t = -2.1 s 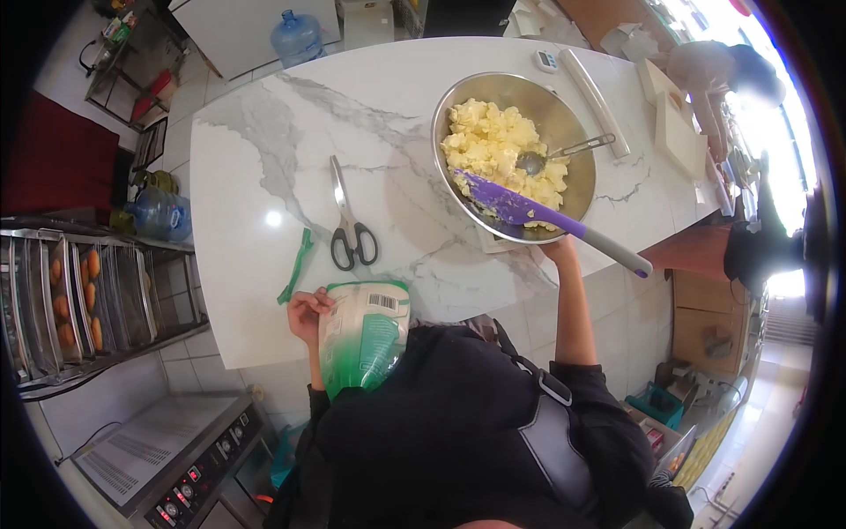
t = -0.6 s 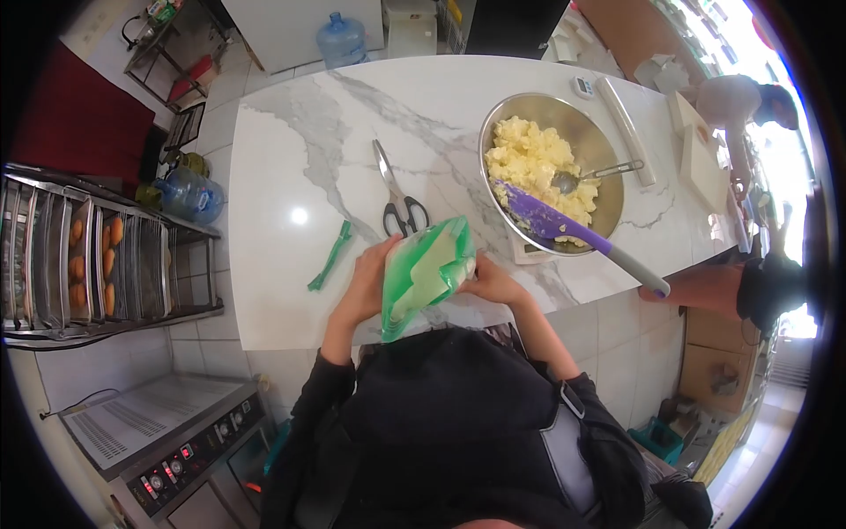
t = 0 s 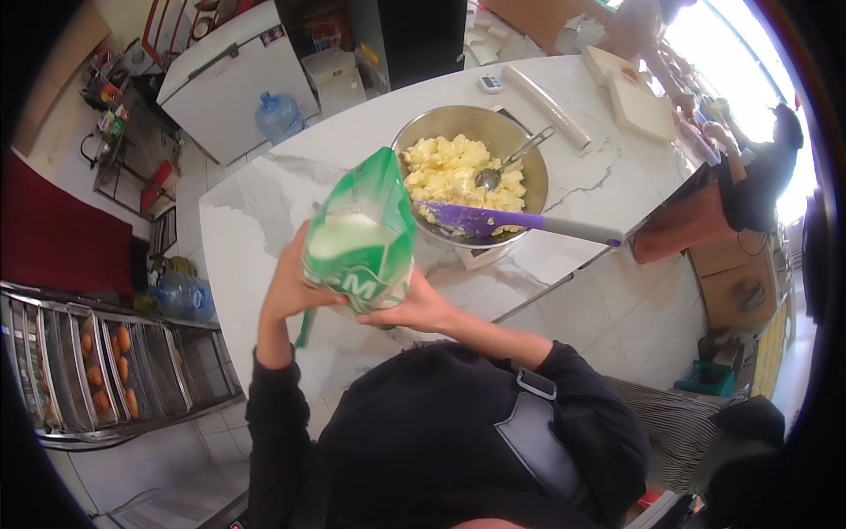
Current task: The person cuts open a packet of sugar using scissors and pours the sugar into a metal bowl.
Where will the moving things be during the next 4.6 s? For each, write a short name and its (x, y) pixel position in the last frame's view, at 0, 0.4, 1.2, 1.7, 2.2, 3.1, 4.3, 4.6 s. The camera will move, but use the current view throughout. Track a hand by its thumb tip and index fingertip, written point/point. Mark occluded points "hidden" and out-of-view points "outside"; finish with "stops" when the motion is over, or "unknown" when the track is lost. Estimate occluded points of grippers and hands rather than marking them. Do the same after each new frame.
green and white sugar packet: (360, 241) (396, 216) (387, 249) (385, 309) (390, 310) (388, 309) (391, 304) (389, 283)
left hand: (350, 298)/(332, 222) (374, 243)/(373, 196) (378, 264)/(365, 215) (337, 297)/(349, 271) outside outside (348, 348)/(339, 301) (389, 335)/(374, 280)
right hand: (363, 322)/(366, 250) (384, 287)/(419, 211) (385, 326)/(411, 237) (416, 340)/(409, 271) (408, 336)/(402, 275) (409, 335)/(404, 276) (416, 333)/(413, 267) (413, 331)/(418, 260)

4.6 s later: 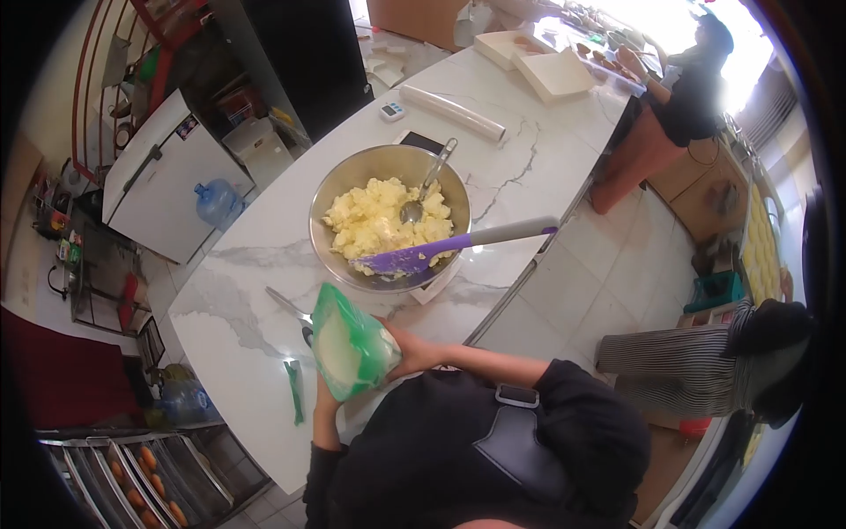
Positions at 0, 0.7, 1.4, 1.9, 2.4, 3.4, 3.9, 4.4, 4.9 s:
green and white sugar packet: (350, 344) (331, 279) (344, 272) (341, 276) (338, 283) (348, 285) (352, 293) (344, 290) (333, 300)
left hand: (371, 388)/(339, 344) (309, 289)/(303, 258) (323, 270)/(321, 253) (320, 284)/(313, 255) (321, 294)/(309, 266) (329, 299)/(313, 265) (332, 292)/(324, 266) (325, 295)/(313, 270) (297, 288)/(308, 260)
right hand: (385, 382)/(365, 317) (342, 337)/(351, 255) (345, 320)/(365, 254) (342, 333)/(357, 259) (345, 341)/(345, 279) (352, 345)/(361, 275) (354, 343)/(349, 292) (353, 347)/(344, 296) (343, 357)/(335, 310)

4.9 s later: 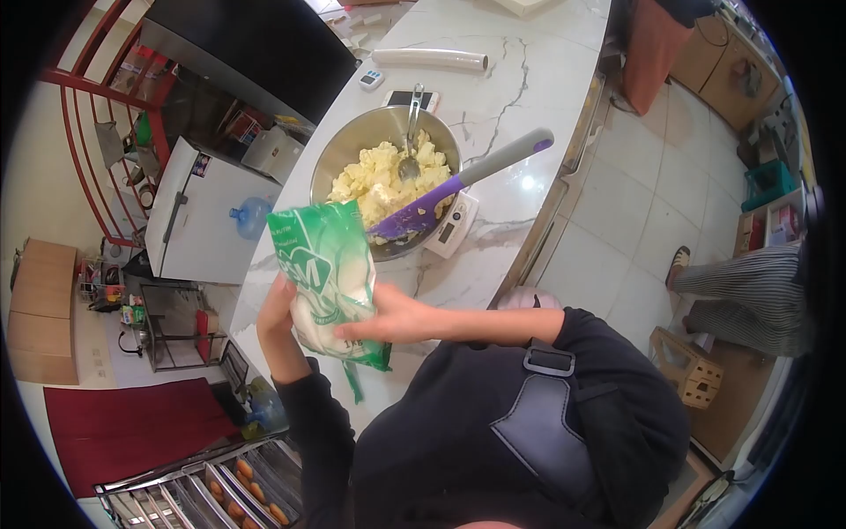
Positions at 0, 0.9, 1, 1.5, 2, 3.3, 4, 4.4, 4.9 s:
green and white sugar packet: (329, 280) (338, 275) (339, 275) (345, 277) (347, 281) (334, 268) (348, 309) (391, 331) (399, 339)
left hand: (292, 279)/(307, 249) (317, 255)/(322, 222) (320, 256)/(322, 220) (331, 254)/(330, 221) (338, 257)/(334, 227) (328, 262)/(303, 225) (346, 308)/(315, 275) (395, 336)/(354, 306) (404, 342)/(359, 313)
right hand: (340, 333)/(332, 290) (348, 345)/(336, 273) (351, 345)/(339, 266) (361, 349)/(352, 261) (360, 347)/(347, 261) (365, 335)/(344, 274) (394, 368)/(367, 319) (434, 366)/(402, 321) (449, 359)/(428, 298)

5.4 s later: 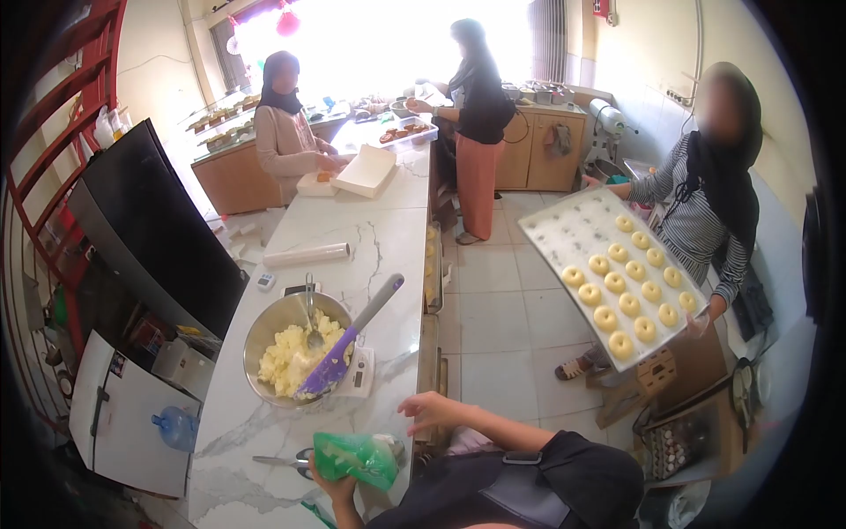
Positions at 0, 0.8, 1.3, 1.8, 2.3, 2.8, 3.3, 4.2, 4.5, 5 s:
green and white sugar packet: (357, 460) (357, 464) (351, 453) (351, 456) (350, 454) (350, 451) (349, 452) (349, 454) (354, 456) (342, 435)
right hand: (412, 437)/(396, 409) (398, 464)/(369, 417) (587, 477)/(571, 486) outside outside outside/(600, 525) (628, 432)/(606, 401) (388, 458)/(354, 432) (398, 451)/(356, 433) (392, 442)/(331, 418)

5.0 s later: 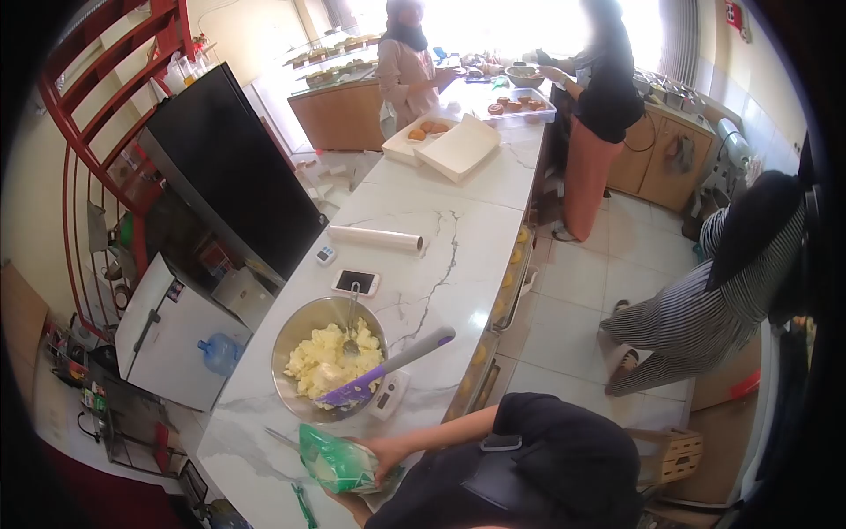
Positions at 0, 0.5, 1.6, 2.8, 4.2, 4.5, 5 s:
green and white sugar packet: (338, 462) (268, 448) (300, 433) (299, 425) (300, 432) (301, 433) (297, 427)
right hand: (381, 485)/(336, 440) (286, 484)/(284, 426) (293, 454)/(301, 412) (299, 446)/(305, 401) (300, 449)/(306, 411) (300, 451)/(307, 408) (302, 455)/(306, 403)

